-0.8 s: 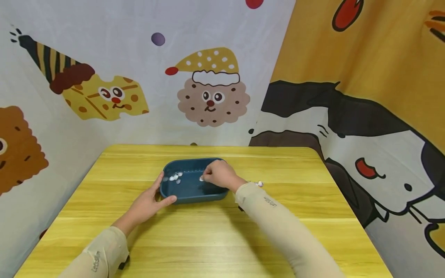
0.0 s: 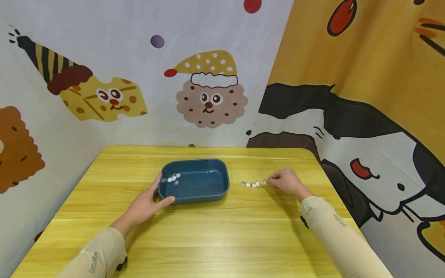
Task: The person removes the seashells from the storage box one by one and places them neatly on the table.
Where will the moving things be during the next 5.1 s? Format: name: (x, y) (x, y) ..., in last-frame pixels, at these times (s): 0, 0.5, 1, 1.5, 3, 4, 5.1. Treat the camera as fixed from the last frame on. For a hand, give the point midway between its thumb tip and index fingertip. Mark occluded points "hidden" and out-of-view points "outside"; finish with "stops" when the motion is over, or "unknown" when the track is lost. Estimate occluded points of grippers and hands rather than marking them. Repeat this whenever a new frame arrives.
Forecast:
right hand: (270, 184) (267, 188) (267, 188) (268, 187) (181, 173) (174, 184) (175, 186)

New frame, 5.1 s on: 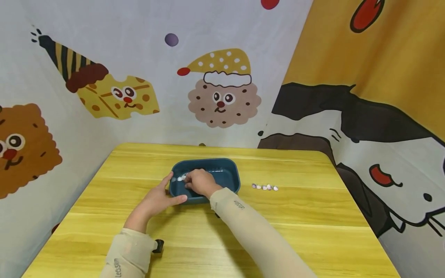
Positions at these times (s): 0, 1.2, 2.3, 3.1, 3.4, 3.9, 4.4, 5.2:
purple seashell: (186, 185) (216, 176) (281, 190) stops
right hand: (185, 185) (217, 176) (283, 192) (283, 189) (282, 189) (282, 185) (247, 164) (187, 177)

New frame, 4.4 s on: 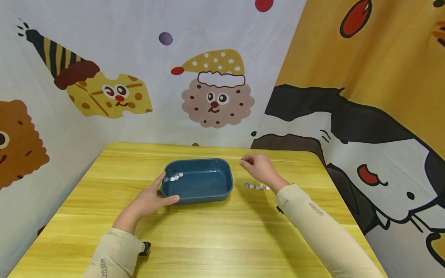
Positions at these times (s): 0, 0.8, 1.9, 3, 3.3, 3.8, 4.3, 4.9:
pale lilac seashell: (181, 175) hidden hidden (183, 187) (184, 188) (194, 175) (261, 162) (278, 179)
right hand: (241, 164) (181, 177) (178, 187) (182, 188) (183, 189) (195, 176) (262, 163) (280, 180)

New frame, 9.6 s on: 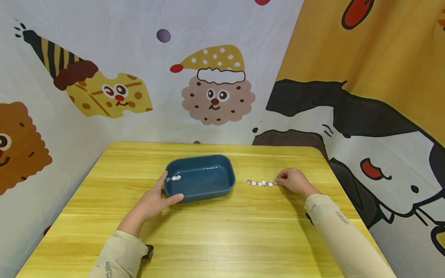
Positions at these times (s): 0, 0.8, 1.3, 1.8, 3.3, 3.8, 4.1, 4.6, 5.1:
right hand: (278, 182) (280, 181) (281, 183) (281, 184) (279, 183) (283, 158) (254, 146) (171, 175) (173, 183)

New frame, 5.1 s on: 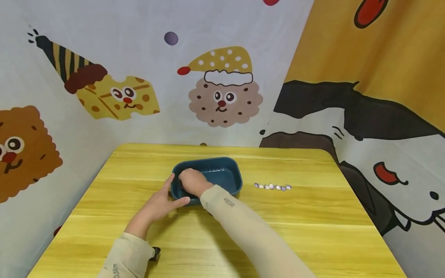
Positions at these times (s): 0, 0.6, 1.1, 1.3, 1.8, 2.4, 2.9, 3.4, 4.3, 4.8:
white seashell: hidden hidden hidden hidden (195, 177) (267, 169) (294, 185) stops
right hand: (179, 186) (191, 186) (191, 181) (191, 182) (194, 176) (268, 169) (298, 185) (295, 186) stops

